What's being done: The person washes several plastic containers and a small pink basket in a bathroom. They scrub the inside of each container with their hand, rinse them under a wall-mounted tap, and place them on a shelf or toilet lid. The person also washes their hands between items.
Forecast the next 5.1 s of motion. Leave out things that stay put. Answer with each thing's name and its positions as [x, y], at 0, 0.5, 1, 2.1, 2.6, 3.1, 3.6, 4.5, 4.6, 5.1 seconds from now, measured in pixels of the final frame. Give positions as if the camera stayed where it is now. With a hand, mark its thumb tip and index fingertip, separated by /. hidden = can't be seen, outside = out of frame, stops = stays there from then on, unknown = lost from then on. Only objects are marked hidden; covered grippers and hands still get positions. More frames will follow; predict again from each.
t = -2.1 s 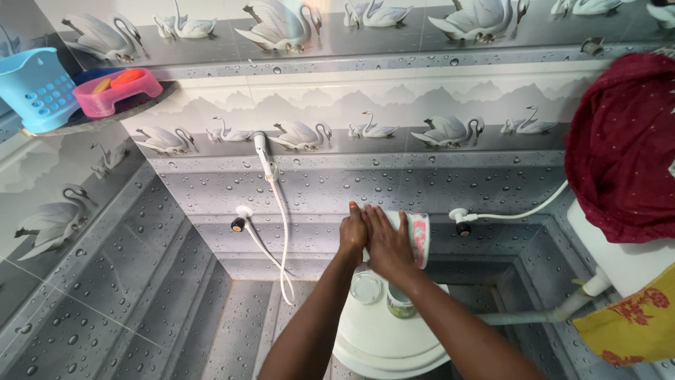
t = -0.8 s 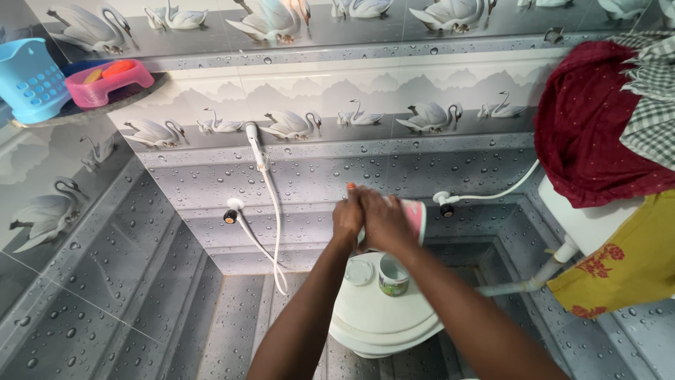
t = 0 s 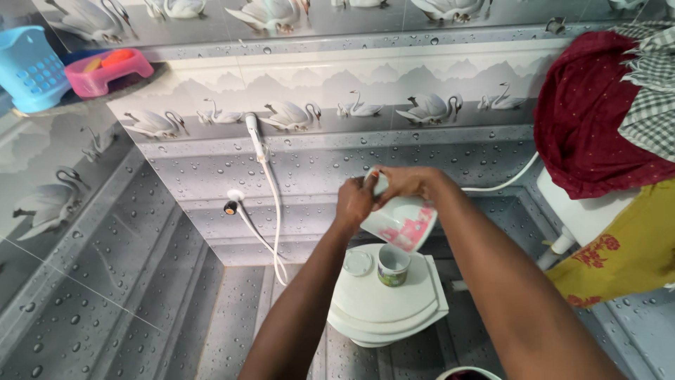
white plastic container with pink label: [399, 217] [374, 200] [367, 185] [390, 249] [370, 276] [364, 285] stops
left hand: [374, 173]/[371, 185] [343, 170]/[346, 186] [322, 168]/[337, 182] [380, 280]/[383, 276] [359, 317]/[347, 286] [347, 369]/[332, 337] outside outside stops
right hand: [371, 210]/[370, 171] [366, 228]/[357, 180] [410, 182]/[402, 161] [393, 281]/[392, 268] [377, 299]/[379, 291] [375, 337]/[377, 313] outside outside outside outside

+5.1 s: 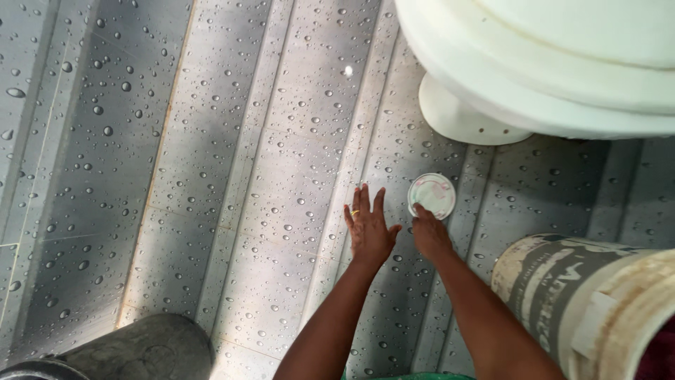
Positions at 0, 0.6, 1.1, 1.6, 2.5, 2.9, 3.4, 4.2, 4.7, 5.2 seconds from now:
round white lid with pink print: [431, 196] [455, 162] hidden outside outside outside stops
left hand: [399, 228]/[379, 189] [418, 189]/[391, 182] [612, 105]/[551, 109] outside [602, 3]/outside outside unknown
right hand: [419, 225]/[416, 217] [446, 235]/[427, 204] outside outside [624, 88]/[600, 55] outside unknown

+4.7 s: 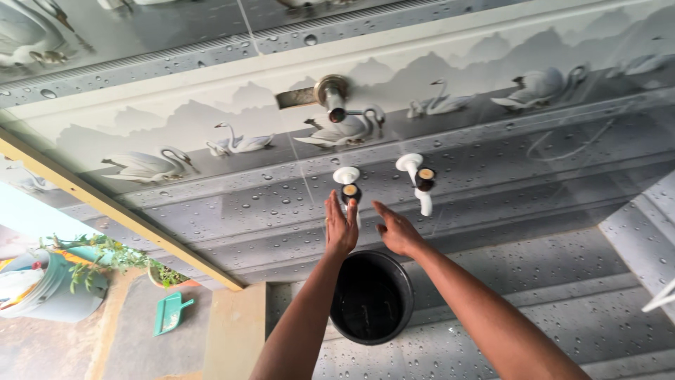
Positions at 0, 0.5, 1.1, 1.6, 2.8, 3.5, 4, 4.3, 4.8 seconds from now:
white plastic container with pink label: outside outside outside outside outside outside [526, 272] [419, 274] [361, 242]
black tap knob with orange cap: [351, 193] [347, 196] [350, 186] [353, 178] stops
left hand: [354, 202]/[332, 191] [340, 190]/[337, 191] [331, 196]/[330, 197] [437, 228]/[432, 223] outside [662, 376]/outside [512, 284]/[506, 274] [414, 269]/[403, 262] [352, 244]/[345, 247]
right hand: [378, 226]/[375, 200] [350, 204]/[357, 190] [335, 208]/[335, 206] [445, 219]/[434, 196] outside outside [535, 293]/[530, 290] [439, 271]/[433, 267] [372, 261]/[360, 240]

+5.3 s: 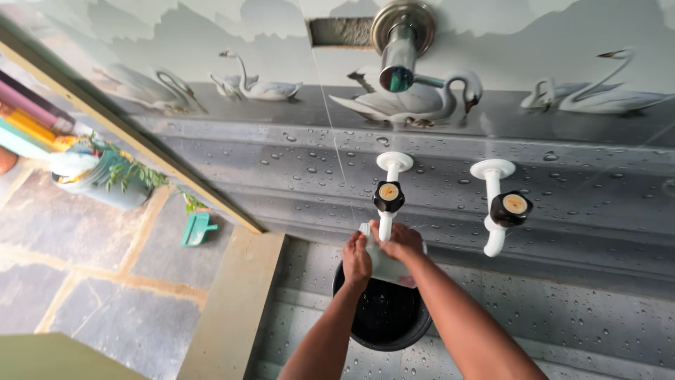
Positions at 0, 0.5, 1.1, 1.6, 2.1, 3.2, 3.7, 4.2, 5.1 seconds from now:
white plastic container with pink label: [388, 256] [392, 256] [391, 248] [392, 257] [368, 261] [397, 249] [388, 236] [381, 245] [385, 248]
left hand: [360, 234]/[360, 231] [362, 231]/[377, 248] [365, 227]/[376, 235] [371, 235]/[372, 250] [333, 255]/[344, 263] [385, 244]/[388, 244] [393, 255]/[398, 254] [353, 206]/[361, 211] [389, 205]/[385, 178]
right hand: [373, 225]/[382, 228] [375, 231]/[374, 224] [380, 235]/[372, 220] [380, 236]/[378, 228] [368, 230]/[371, 226] [390, 248]/[378, 248] [405, 266]/[395, 245] [403, 264]/[399, 257] [404, 257]/[398, 249]

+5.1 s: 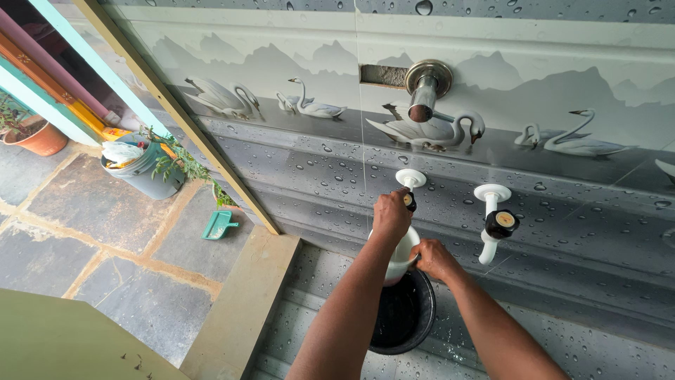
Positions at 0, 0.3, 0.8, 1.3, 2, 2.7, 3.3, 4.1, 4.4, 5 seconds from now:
white plastic container with pink label: [399, 255] [395, 255] [403, 263] [399, 280] [407, 293] [439, 295] [481, 298] outside outside outside
black tap knob with orange cap: [408, 201] [407, 200] [410, 198] [413, 200] [412, 198] [415, 205] [430, 213] [430, 213] hidden hidden
left hand: [409, 214]/[408, 189] [403, 210]/[408, 190] [404, 209]/[413, 189] [405, 210]/[416, 190] [404, 210]/[415, 188] [411, 209]/[416, 212] [462, 291]/[477, 263] [644, 356]/[635, 369] outside outside
right hand: [416, 265]/[412, 258] [417, 263]/[411, 257] [415, 273]/[411, 265] [399, 274]/[410, 268] [426, 262]/[430, 291] [435, 281]/[460, 280] [490, 293]/[511, 284] outside outside unknown

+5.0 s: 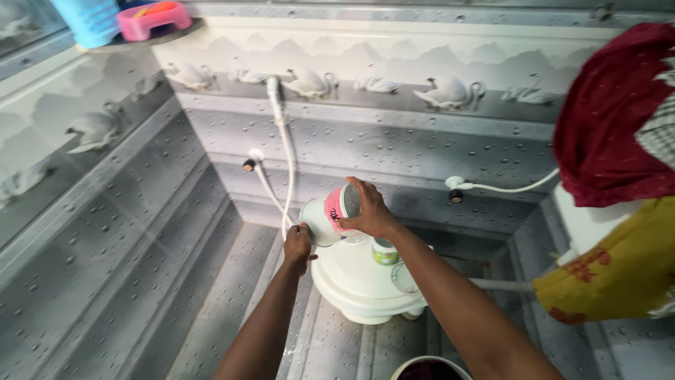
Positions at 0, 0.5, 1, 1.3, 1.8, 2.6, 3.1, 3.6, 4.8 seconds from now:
white plastic container with pink label: [330, 215] [422, 190] [471, 161] [485, 137] [490, 114] [472, 127] [423, 146] [375, 169] [265, 142]
left hand: [303, 224]/[305, 228] [387, 182]/[389, 188] [433, 153]/[440, 161] [449, 134]/[462, 142] [440, 140]/[439, 133] [428, 152]/[417, 133] [404, 176]/[392, 150] [353, 185]/[348, 177] [247, 166]/[243, 165]
right hand: [341, 226]/[350, 179] [432, 198]/[448, 158] [480, 184]/[519, 137] [483, 154]/[534, 100] [495, 126]/[543, 81] [462, 143]/[500, 102] [418, 164]/[447, 120] [382, 183]/[408, 141] [276, 155]/[289, 118]

